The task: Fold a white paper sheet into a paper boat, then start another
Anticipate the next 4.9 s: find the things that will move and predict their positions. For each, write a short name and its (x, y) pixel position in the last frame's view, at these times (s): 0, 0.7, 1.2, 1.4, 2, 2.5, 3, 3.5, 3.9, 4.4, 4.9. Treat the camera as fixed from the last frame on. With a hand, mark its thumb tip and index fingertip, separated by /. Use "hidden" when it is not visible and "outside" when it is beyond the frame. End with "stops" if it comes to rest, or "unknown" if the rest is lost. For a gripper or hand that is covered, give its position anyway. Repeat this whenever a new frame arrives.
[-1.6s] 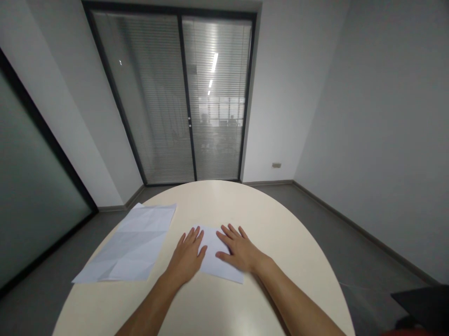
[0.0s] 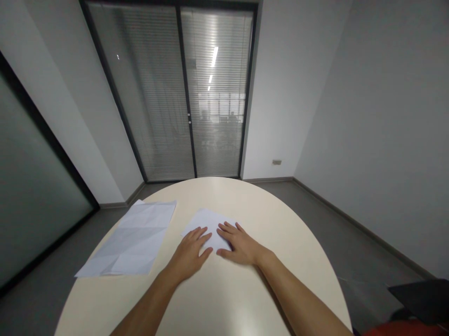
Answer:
left hand: (209, 248)/(212, 234) (209, 249)/(212, 245) (207, 244)/(209, 247) (206, 243)/(208, 245) (205, 242)/(206, 245) (206, 242)/(213, 238) (207, 242)/(213, 237) (215, 255)/(224, 248) (213, 265)/(222, 241) stops
right hand: (218, 254)/(216, 229) (225, 261)/(222, 247) (227, 237)/(230, 245) (228, 234)/(230, 240) (228, 228)/(226, 227) (228, 231)/(221, 228) (216, 244)/(217, 228) (222, 238)/(224, 222) (219, 246)/(220, 225) (222, 238)/(228, 220) (220, 245)/(224, 223)

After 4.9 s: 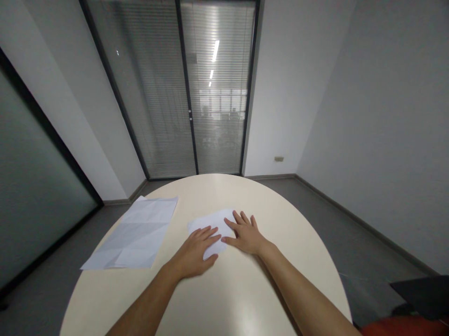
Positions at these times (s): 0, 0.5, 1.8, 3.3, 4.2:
left hand: (214, 257)/(221, 237) (213, 255)/(222, 236) (213, 253)/(221, 236) (212, 246)/(217, 238) (211, 246)/(217, 244)
right hand: (221, 239)/(226, 219) (225, 231)/(231, 215) (220, 249)/(222, 221) (224, 238)/(219, 226) (233, 225)/(233, 214)

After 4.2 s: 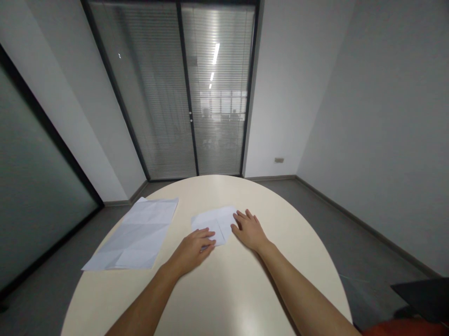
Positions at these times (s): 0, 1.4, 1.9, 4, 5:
left hand: (212, 245)/(218, 244) (209, 251)/(218, 241) (211, 250)/(217, 238) (212, 238)/(210, 226) (212, 238)/(205, 224)
right hand: (233, 226)/(233, 215) (227, 232)/(222, 223) (221, 246)/(216, 231) (225, 245)/(218, 245) (224, 246)/(215, 235)

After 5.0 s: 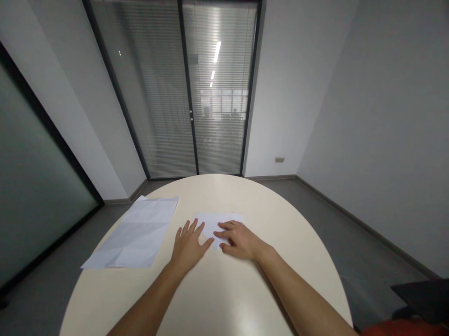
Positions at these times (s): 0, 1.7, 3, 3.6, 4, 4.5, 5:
folded white paper (boat in progress): (214, 230) (213, 245) (217, 233) (217, 234) (221, 238) (221, 240) (217, 233)
left hand: (211, 238)/(204, 224) (203, 240)/(211, 233) (211, 238)/(213, 237) (213, 247)/(215, 239) (212, 253)/(218, 244) (214, 255)/(218, 244) (212, 247)/(213, 237)

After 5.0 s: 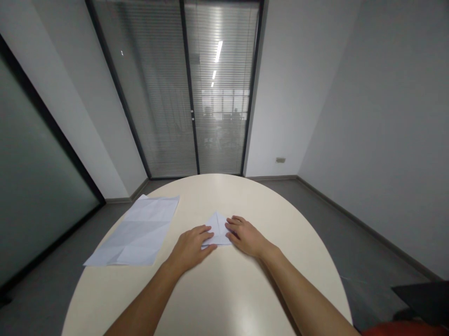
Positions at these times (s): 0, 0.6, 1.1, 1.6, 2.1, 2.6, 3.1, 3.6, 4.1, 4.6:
left hand: (214, 246)/(215, 236) (210, 237)/(213, 232) (202, 233)/(207, 221) (201, 236)/(213, 235) (204, 236)/(213, 232) (207, 237)/(215, 234) (211, 237)/(216, 233) (209, 237)/(216, 233) (209, 235)/(214, 231) (209, 234)/(211, 227)
right hand: (227, 233)/(224, 231) (226, 238)/(224, 233) (233, 227)/(227, 225) (233, 227)/(227, 223) (215, 247)/(213, 227) (219, 238)/(219, 229) (218, 238)/(217, 225) (219, 241)/(220, 233) (220, 236)/(216, 226) (221, 241)/(214, 240)

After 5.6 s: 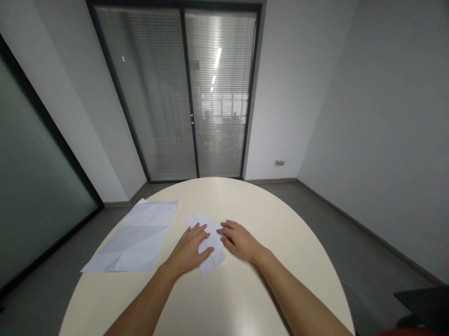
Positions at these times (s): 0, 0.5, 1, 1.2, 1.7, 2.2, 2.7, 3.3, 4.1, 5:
folded white paper (boat in progress): (209, 244) (208, 240) (210, 233) (211, 230) (213, 232) (214, 229) (212, 229) (214, 225) (214, 221) (220, 236)
left hand: (210, 248)/(210, 237) (207, 248)/(210, 236) (211, 252)/(212, 236) (210, 250)/(214, 236) (208, 246)/(215, 239) (205, 242)/(212, 240) (203, 242)/(209, 240) (199, 232)/(201, 236) (194, 226)/(194, 222) (206, 242)/(213, 232)
right hand: (223, 237)/(217, 231) (224, 239)/(218, 229) (219, 237)/(219, 231) (218, 239)/(222, 237) (218, 256)/(216, 228) (223, 244)/(222, 225) (227, 238)/(226, 223) (229, 227)/(228, 230) (233, 219)/(231, 212) (237, 224)/(235, 218)

